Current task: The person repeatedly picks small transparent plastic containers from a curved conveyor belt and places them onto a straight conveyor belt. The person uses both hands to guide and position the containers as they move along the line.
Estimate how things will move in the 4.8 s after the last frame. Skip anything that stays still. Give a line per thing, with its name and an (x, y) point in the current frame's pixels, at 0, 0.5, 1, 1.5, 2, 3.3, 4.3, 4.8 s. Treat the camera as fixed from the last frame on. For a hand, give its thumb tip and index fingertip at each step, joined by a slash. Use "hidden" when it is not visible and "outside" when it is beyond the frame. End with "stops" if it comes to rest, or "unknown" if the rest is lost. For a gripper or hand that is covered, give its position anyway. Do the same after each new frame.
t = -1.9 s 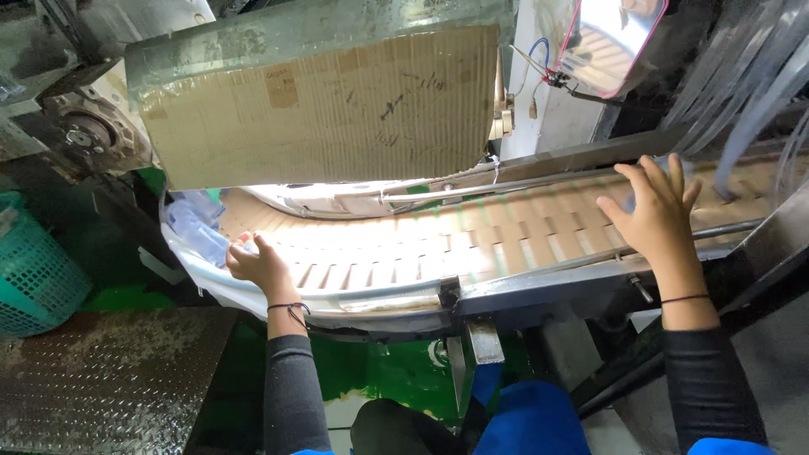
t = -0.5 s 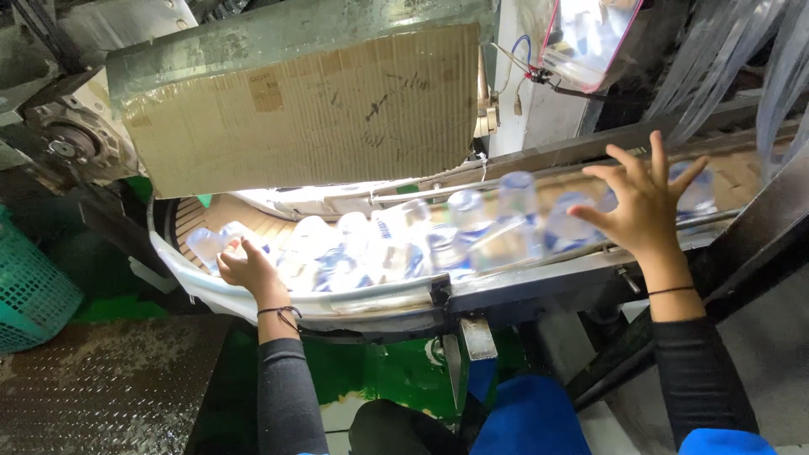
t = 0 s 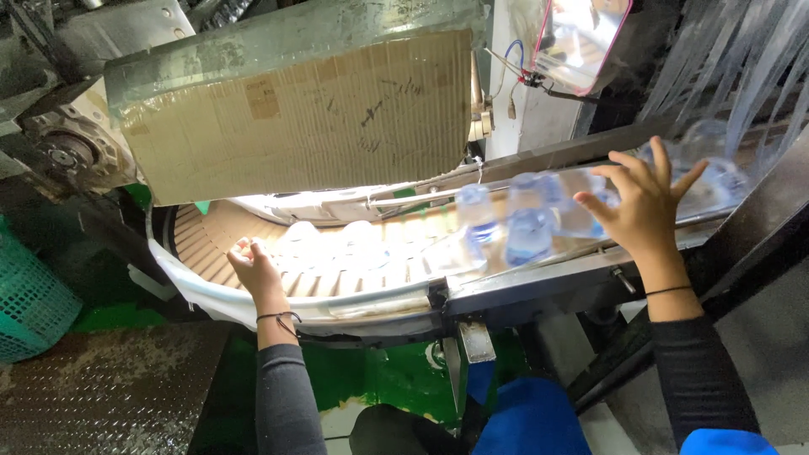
left hand: (251, 244)/(247, 243) (253, 244)/(253, 243) (251, 246)/(253, 244) (243, 246)/(230, 255) (242, 249)/(233, 253) (245, 250)/(242, 250) stops
right hand: (578, 200)/(596, 178) (584, 193)/(598, 182) (594, 194)/(612, 170) (584, 199)/(594, 181) (580, 195)/(589, 183) (617, 171)/(608, 177) (609, 171)/(607, 182) (602, 176)/(602, 181)

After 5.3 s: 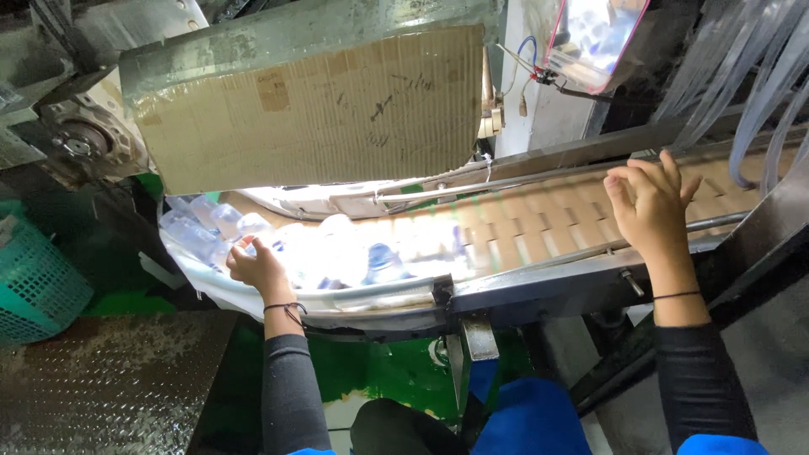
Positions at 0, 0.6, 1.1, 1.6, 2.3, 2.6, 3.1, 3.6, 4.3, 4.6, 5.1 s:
right hand: (610, 179)/(611, 180) (617, 177)/(617, 179) (613, 179)/(616, 185) (628, 175)/(622, 180) (613, 181)/(618, 183) (614, 183)/(617, 184) (612, 181)/(617, 182) (615, 183)/(616, 181) (623, 175)/(623, 182) stops

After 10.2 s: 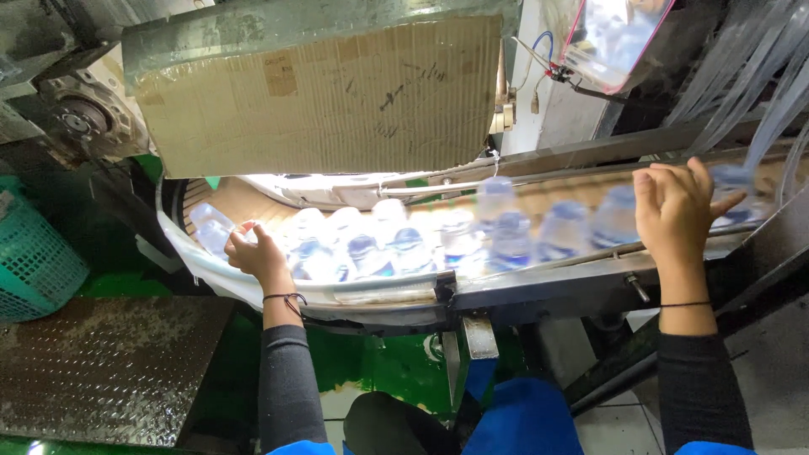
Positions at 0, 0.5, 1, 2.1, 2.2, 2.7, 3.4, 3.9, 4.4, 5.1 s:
right hand: (642, 174)/(640, 181) (647, 177)/(638, 177) (633, 180)/(637, 183) (629, 183)/(632, 185) (630, 183)/(631, 183) (630, 183)/(632, 182) (640, 180)/(646, 184) (611, 197)/(624, 185) (593, 215)/(613, 187) (618, 192)/(628, 184)

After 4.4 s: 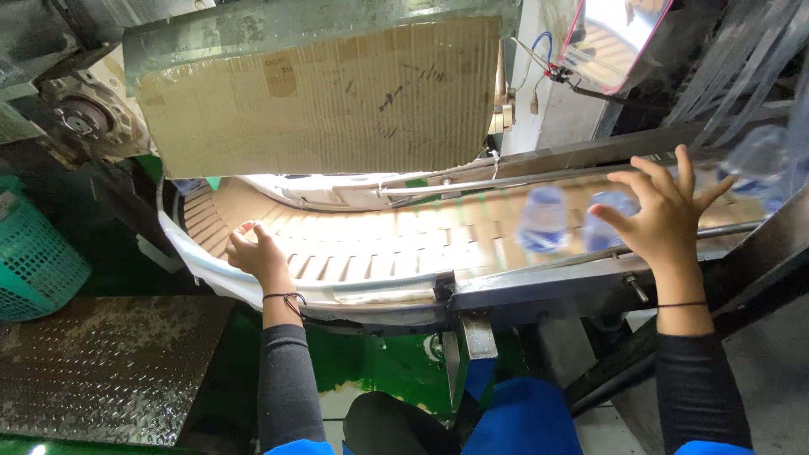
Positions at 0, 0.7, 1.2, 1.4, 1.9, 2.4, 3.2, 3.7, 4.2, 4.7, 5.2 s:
small transparent plastic cup with blue lid: hidden hidden hidden hidden hidden hidden (548, 227) (613, 205) (766, 182) hidden hidden
right hand: (592, 213)/(611, 185) (617, 190)/(627, 182) (616, 190)/(624, 183) (614, 190)/(623, 185) (615, 187)/(625, 181) (576, 215)/(587, 191) (566, 221)/(590, 183) (602, 196)/(615, 166) (594, 205)/(604, 188) (594, 200)/(604, 188) (614, 187)/(616, 180)

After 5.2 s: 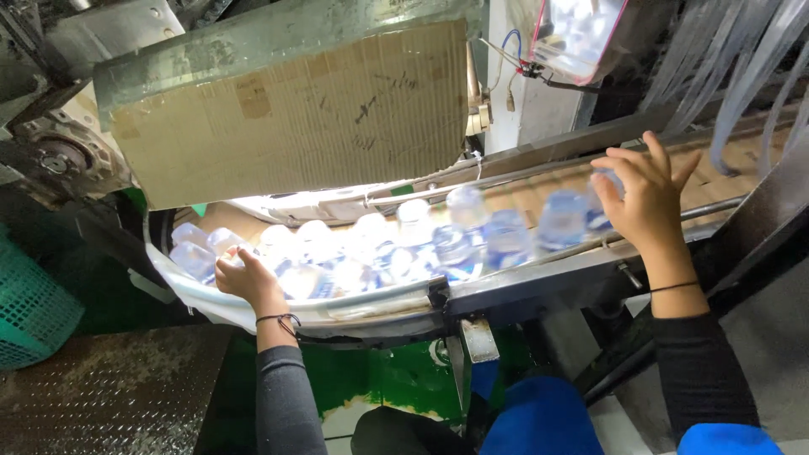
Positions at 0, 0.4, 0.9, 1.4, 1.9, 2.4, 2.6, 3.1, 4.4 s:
right hand: (597, 177)/(598, 170) (565, 230)/(569, 180) (588, 183)/(601, 169) (571, 199)/(593, 174) (576, 192)/(594, 176) (577, 196)/(591, 176) (578, 196)/(590, 179) (579, 196)/(590, 178) (600, 179)/(606, 172)

